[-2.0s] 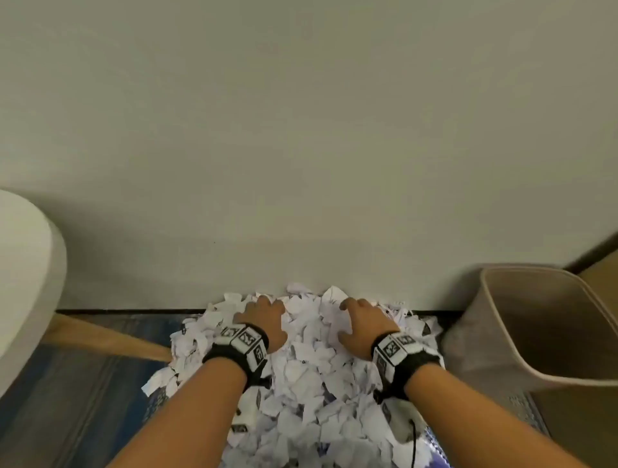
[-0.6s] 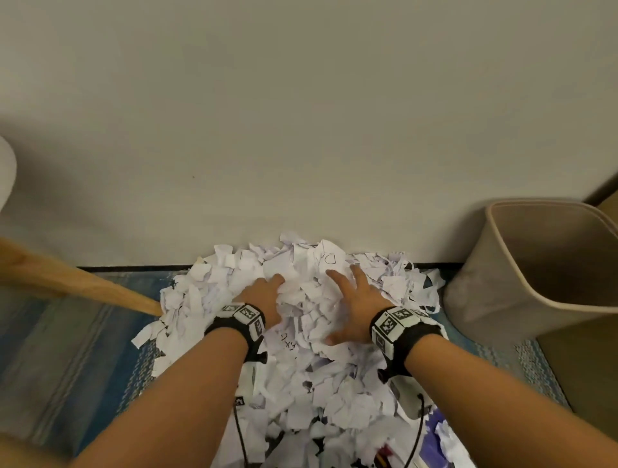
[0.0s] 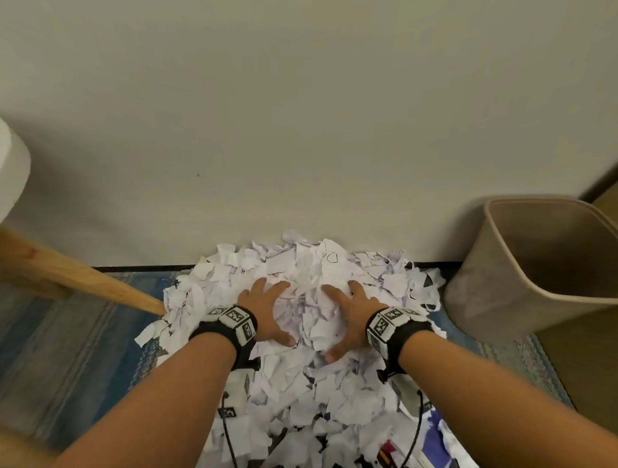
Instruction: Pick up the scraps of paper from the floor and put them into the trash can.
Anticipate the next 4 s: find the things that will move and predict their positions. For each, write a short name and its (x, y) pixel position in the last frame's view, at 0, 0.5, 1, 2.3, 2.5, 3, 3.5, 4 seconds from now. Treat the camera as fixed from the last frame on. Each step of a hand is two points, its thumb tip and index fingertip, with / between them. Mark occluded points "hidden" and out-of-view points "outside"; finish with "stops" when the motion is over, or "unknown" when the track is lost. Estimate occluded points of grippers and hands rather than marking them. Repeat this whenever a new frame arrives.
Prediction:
bunch of white paper scraps: hidden (322, 291) (377, 281) (601, 222) (593, 226) (545, 278) hidden hidden
left hand: (291, 345)/(285, 282) (276, 300)/(288, 296) (317, 363)/(318, 292) (561, 217)/(563, 203) (558, 236)/(555, 206) (538, 217)/(569, 201) (324, 280)/(330, 281) (290, 316)/(262, 271)
right hand: (329, 364)/(325, 288) (361, 304)/(349, 289) (388, 291)/(384, 279) (598, 230)/(607, 217) (576, 240)/(612, 222) (607, 231)/(605, 223) (416, 245)/(417, 250) (331, 331)/(327, 274)

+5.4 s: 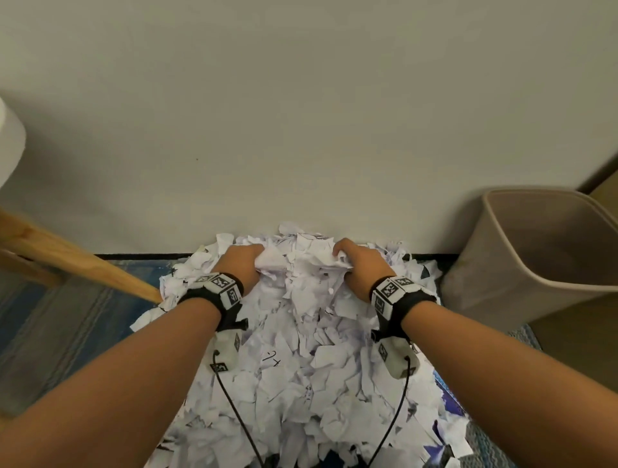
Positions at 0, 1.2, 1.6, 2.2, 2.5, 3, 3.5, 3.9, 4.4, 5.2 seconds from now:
bunch of white paper scraps: (299, 262) (569, 212) (576, 221) (550, 274) stops
left hand: (256, 265)/(261, 260) (513, 198)/(519, 194) (551, 236)/(560, 208) (523, 211)/(554, 183) (442, 205)/(452, 202) (291, 271)/(290, 250) (286, 319)/(282, 271) (270, 307)/(269, 290) (273, 346)/(255, 291) (269, 276)/(274, 263)
right hand: (354, 272)/(336, 256) outside (600, 224)/(611, 197) (603, 225)/(596, 203) (540, 196)/(529, 185) (399, 236)/(390, 230) (317, 307)/(309, 255) (341, 326)/(329, 297) (336, 342)/(332, 282) (365, 280)/(359, 272)

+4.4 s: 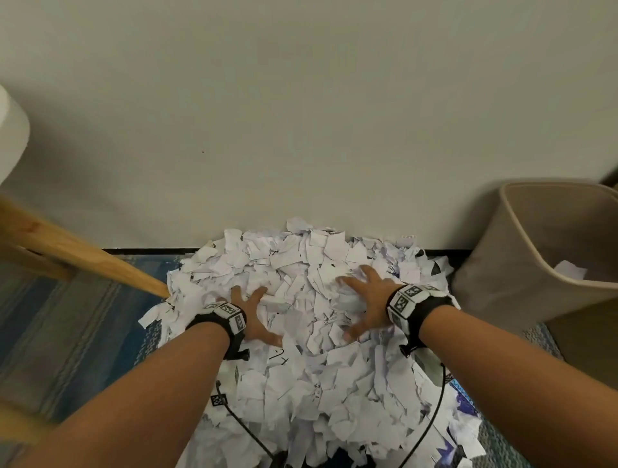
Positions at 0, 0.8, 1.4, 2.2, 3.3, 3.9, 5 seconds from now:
bunch of white paper scraps: hidden (325, 270) (351, 254) (564, 180) (575, 223) (553, 258) (553, 258)
left hand: (281, 342)/(262, 286) (276, 272)/(281, 258) (301, 240)/(304, 232) (422, 196)/(431, 184) (589, 234)/(601, 193) (586, 248)/(601, 197) (279, 257)/(288, 259)
right hand: (345, 339)/(340, 278) (375, 276)/(369, 267) (395, 260)/(394, 248) (588, 176)/(611, 166) (586, 226)/(597, 214) (612, 227)/(609, 222) (411, 235)/(413, 240)

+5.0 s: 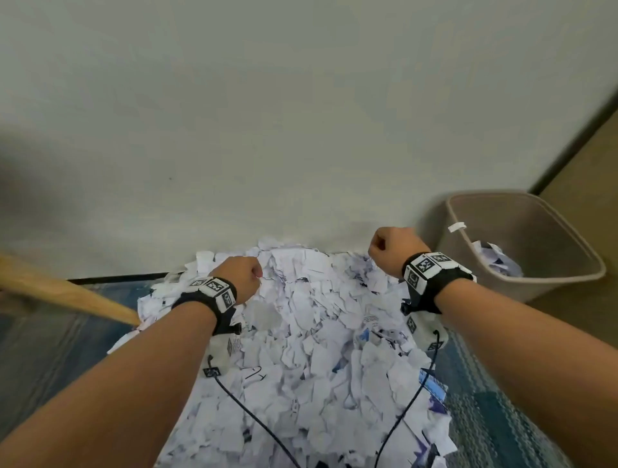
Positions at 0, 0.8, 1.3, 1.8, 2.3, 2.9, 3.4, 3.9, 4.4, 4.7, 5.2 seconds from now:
bunch of white paper scraps: hidden hidden hidden hidden hidden hidden (302, 303) (391, 235) (514, 194) (525, 214) (531, 221)
left hand: (251, 276)/(260, 277) (275, 324)/(279, 273) (259, 320)/(264, 299) (255, 368)/(262, 312) (246, 330)/(254, 303) (258, 290)/(269, 269) (261, 293)/(272, 274) (311, 230)/(318, 213) (451, 192)/(463, 174) (498, 215)/(508, 191) (534, 243)/(535, 200)
right hand: (373, 247)/(375, 252) (314, 326)/(317, 303) (325, 310)/(328, 301) (340, 422)/(297, 336) (336, 363)/(318, 338) (332, 354)/(324, 290) (341, 348)/(328, 330) (400, 247)/(407, 240) (506, 206)/(523, 203) (525, 235)/(527, 227) (512, 243)/(530, 225)

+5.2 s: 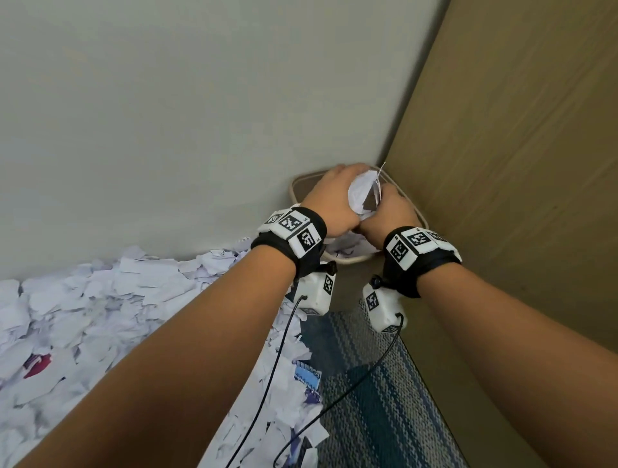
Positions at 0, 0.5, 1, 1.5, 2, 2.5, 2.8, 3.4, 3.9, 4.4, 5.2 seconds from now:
bunch of white paper scraps: (364, 194) (339, 233) stops
bunch of white paper scraps: hidden hidden hidden hidden hidden hidden hidden hidden hidden (131, 338) (271, 166)
left hand: (367, 216)/(367, 171) (309, 181)/(322, 181) (316, 202)/(314, 205) (268, 191)/(284, 192) (123, 276)/(135, 262) (101, 363)/(120, 327) (72, 341)/(80, 344) (87, 405)/(76, 338) (77, 440)/(86, 355) (67, 358)/(80, 340) (120, 223)/(131, 213)
right hand: (354, 218)/(372, 197) (360, 215)/(372, 198) (353, 214)/(367, 209) (346, 201)/(349, 204) (219, 225)/(221, 226) (199, 302)/(201, 275) (186, 365)/(165, 319) (154, 425)/(137, 338) (177, 416)/(135, 374) (181, 325)/(176, 316) (285, 166)/(297, 162)

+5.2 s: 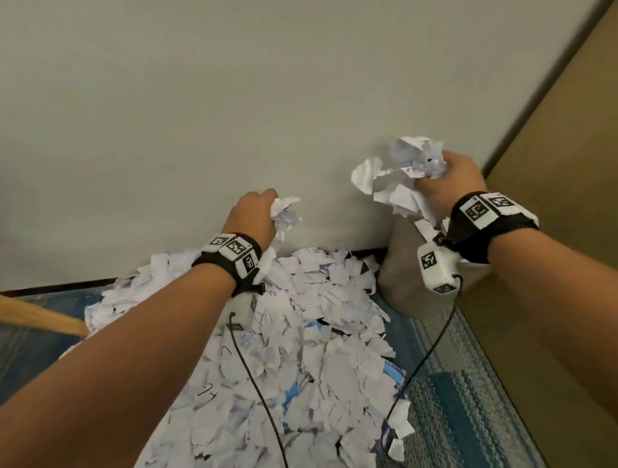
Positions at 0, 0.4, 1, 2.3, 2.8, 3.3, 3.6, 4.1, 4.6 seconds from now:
bunch of white paper scraps: (399, 177) (460, 195) (473, 218) (446, 238) stops
left hand: (266, 214)/(273, 208) (394, 178)/(403, 163) (458, 234)/(474, 201) (410, 200)/(421, 190) (282, 268)/(286, 261) (238, 334)/(246, 291) (245, 337)/(260, 314) (182, 318)/(178, 309) (196, 376)/(189, 320)
right hand: (410, 177)/(417, 174) (485, 215)/(492, 200) (463, 224)/(472, 210) (460, 230)/(458, 229) (356, 225)/(357, 226) (322, 293)/(323, 270) (276, 339)/(259, 299) (293, 334)/(288, 315) (251, 388)/(240, 327)

